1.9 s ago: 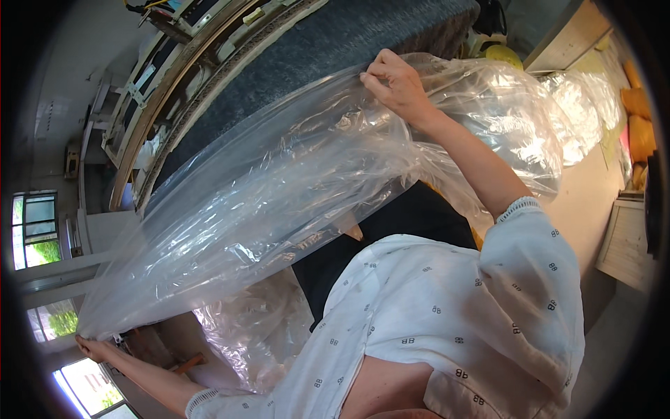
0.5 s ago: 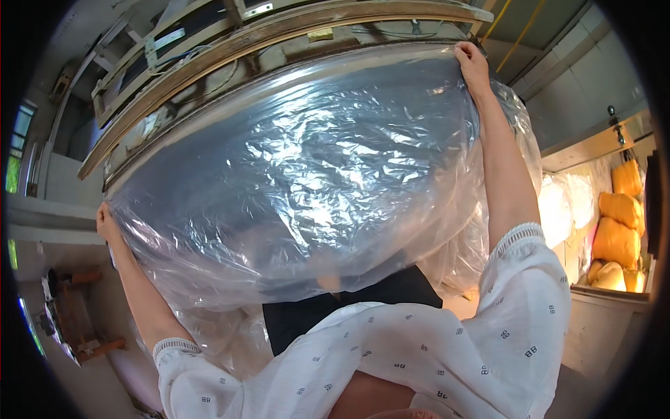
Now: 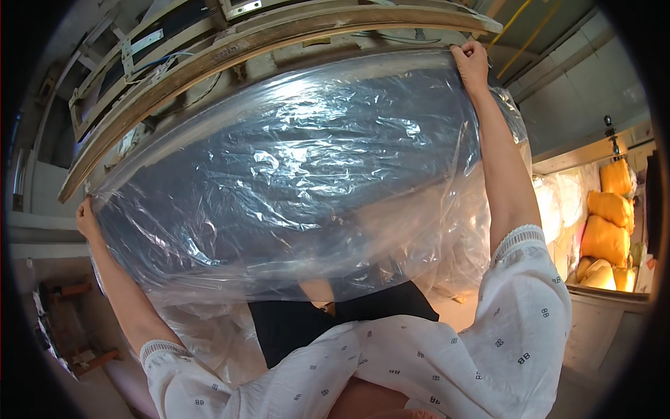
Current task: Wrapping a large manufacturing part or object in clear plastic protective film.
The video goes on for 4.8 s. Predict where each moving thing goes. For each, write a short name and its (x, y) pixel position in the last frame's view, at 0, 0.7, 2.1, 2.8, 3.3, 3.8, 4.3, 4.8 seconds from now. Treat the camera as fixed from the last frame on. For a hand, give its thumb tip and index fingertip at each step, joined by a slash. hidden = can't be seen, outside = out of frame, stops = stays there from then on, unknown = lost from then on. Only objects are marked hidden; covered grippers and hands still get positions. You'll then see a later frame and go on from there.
large clear plastic film: (298, 178) (301, 177) (327, 320) (391, 217) (332, 224) (273, 236) (253, 247) (218, 270)
left hand: (86, 200)/(89, 202) (77, 215)/(83, 215) unknown
right hand: (454, 48)/(463, 51) (454, 45)/(460, 51) (432, 217)/(434, 211) (586, 74)/(585, 66) (485, 84)/(483, 70) (463, 37)/(467, 30) (145, 253)/(146, 241) (179, 295)/(190, 292)

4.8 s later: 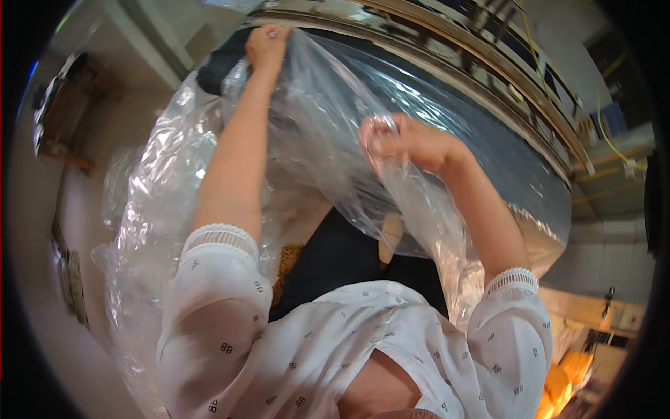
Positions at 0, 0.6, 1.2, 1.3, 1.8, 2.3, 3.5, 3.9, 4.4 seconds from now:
large clear plastic film: (366, 157) (473, 203) (454, 197) (446, 190) (449, 201) (456, 190) (443, 158) (455, 159) (438, 180)
left hand: (288, 28)/(277, 30) (269, 30)/(260, 30) (234, 47)/(226, 47) (221, 48)/(215, 48) (136, 83)/(136, 79) (147, 93)/(150, 87) (246, 12)/(253, 19) (242, 9)/(241, 10) (97, 90)/(100, 86)
right hand: (381, 136)/(375, 144) (591, 266)/(594, 263) (551, 204)/(553, 197) (540, 195)/(545, 188) (541, 184)/(545, 186) (561, 169)/(559, 168) (565, 167)/(565, 172) (568, 174)/(564, 177) (533, 186)/(529, 184)

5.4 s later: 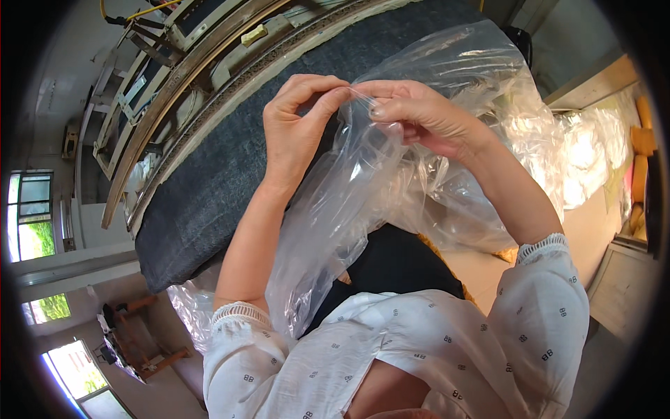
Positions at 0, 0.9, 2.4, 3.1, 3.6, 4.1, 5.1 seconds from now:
large clear plastic film: (356, 178) (361, 175) (264, 213) (252, 221) (261, 266) (335, 183) (318, 201)
left hand: (340, 95)/(341, 87) (137, 276)/(138, 279) (136, 249)/(138, 248) (136, 238)/(137, 239) (134, 242)/(134, 241) (137, 253)/(136, 254) (131, 306)/(132, 305)
right hand: (379, 111)/(356, 102) (502, 43)/(496, 33) outside (195, 297)/(201, 291) (593, 132)/(571, 99) (508, 22)/outside (396, 84)/(388, 63)

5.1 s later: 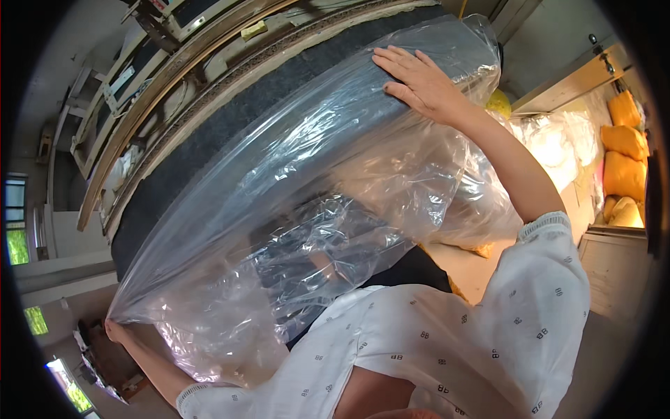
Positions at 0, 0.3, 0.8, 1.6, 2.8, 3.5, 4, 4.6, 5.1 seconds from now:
large clear plastic film: (304, 199) (301, 208) (265, 202) (259, 189) (332, 163) (294, 221) (284, 235) (257, 199) (252, 177)
left hand: (106, 320)/(107, 319) (121, 361)/(120, 357) (100, 252)/(100, 253) (105, 222)/(105, 226) (178, 159)/(177, 155) (143, 324)/(143, 323) (182, 358)/(180, 354) (118, 302)/(118, 293) (114, 202)/(115, 202)
right hand: (392, 81)/(384, 63) (380, 47)/(380, 41) outside outside (434, 54)/(436, 32) (365, 117)/(357, 77) (349, 64)/(353, 59) outside (348, 10)/(353, 8)

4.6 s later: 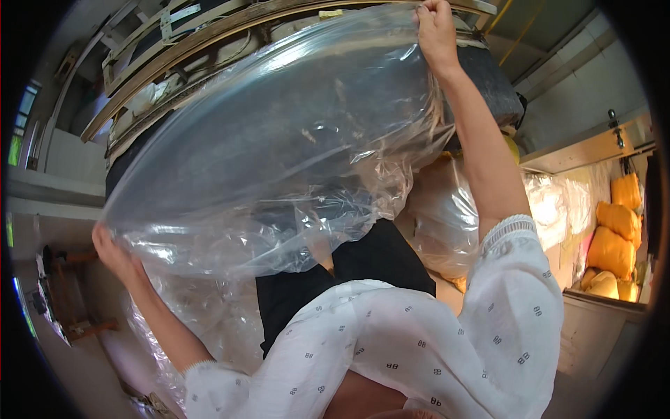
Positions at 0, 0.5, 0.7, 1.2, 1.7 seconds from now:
large clear plastic film: (293, 157) (282, 143) (285, 138) (288, 135) (286, 154)
left hand: (100, 225)/(103, 218) (131, 126)/(131, 127) (132, 123)/(132, 127) (119, 135)/(125, 139) (116, 186)/(117, 186)
right hand: (415, 8)/(417, 9) (412, 27)/(416, 28) (414, 27)/(425, 26) (434, 19)/(442, 27) (406, 57)/(416, 60)

